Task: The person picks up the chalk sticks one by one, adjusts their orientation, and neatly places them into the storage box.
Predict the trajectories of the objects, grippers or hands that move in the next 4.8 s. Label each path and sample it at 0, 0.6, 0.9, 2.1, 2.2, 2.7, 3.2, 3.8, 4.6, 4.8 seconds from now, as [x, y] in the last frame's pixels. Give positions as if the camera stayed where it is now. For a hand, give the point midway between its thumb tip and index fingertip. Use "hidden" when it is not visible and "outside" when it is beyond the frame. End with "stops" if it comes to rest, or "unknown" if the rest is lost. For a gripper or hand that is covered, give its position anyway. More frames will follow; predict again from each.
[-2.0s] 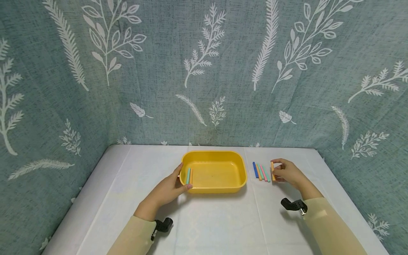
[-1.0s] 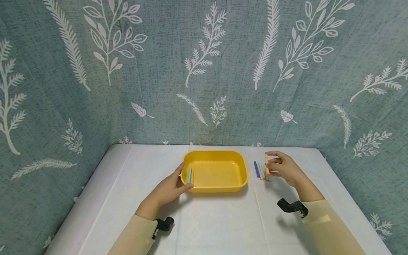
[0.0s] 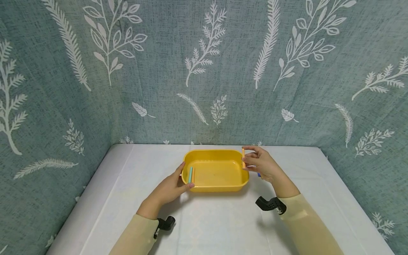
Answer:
orange chalk stick: [244, 159] [221, 163] [213, 166] [202, 173] [202, 173] [200, 175] [199, 176] stops
right hand: [237, 153] [215, 157] [207, 161] [195, 169] stops

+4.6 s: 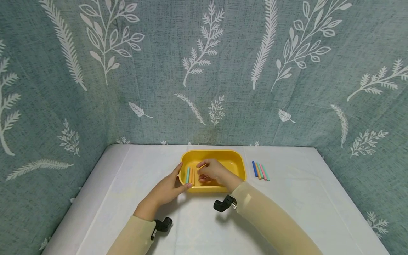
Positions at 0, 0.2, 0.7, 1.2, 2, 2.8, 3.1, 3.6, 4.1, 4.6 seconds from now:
right hand: [192, 170] [192, 169] [199, 165] [206, 164] [228, 163] [248, 161] [255, 160] [260, 162] [259, 164] [257, 166]

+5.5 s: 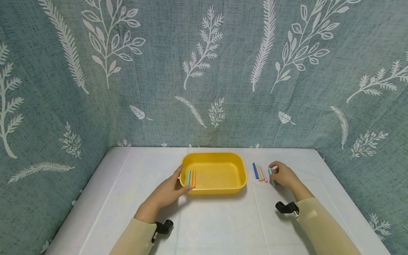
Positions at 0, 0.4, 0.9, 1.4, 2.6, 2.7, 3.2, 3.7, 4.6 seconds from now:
mint green chalk stick: [272, 177] [273, 177] [273, 175] [268, 173] [244, 166] [242, 165] [230, 163] [217, 162] [202, 174]
right hand: [263, 172] [265, 170] [265, 168] [260, 166] [237, 159] [235, 159] [223, 156] [211, 156] [195, 170]

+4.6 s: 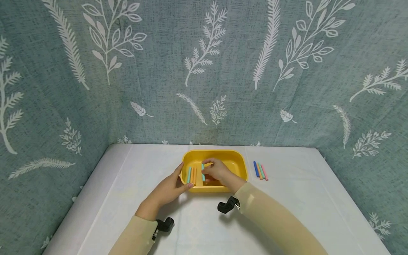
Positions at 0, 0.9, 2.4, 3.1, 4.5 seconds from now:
right hand: [196, 168] [194, 171] [195, 169] [199, 164] [228, 155]

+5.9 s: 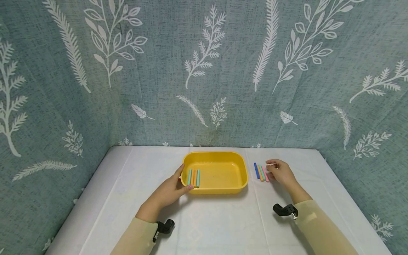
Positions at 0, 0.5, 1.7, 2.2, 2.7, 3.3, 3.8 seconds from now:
pink chalk stick: [266, 174] [266, 174] [265, 173] [265, 172] [270, 174] [272, 169] [268, 163]
right hand: [260, 163] [260, 167] [259, 171] [259, 172] [262, 169] [264, 163] [260, 157]

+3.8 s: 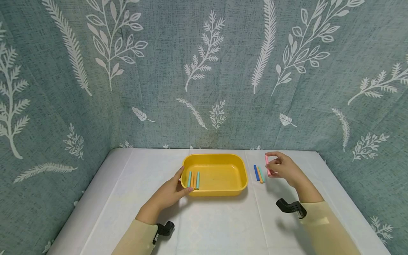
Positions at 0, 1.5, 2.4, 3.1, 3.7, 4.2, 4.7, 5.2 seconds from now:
pink chalk stick: [268, 165] [219, 166] [207, 175] [204, 179] [203, 181] stops
right hand: [260, 159] [213, 161] [200, 172] [197, 175] [197, 175] [197, 176] [195, 175] [198, 173]

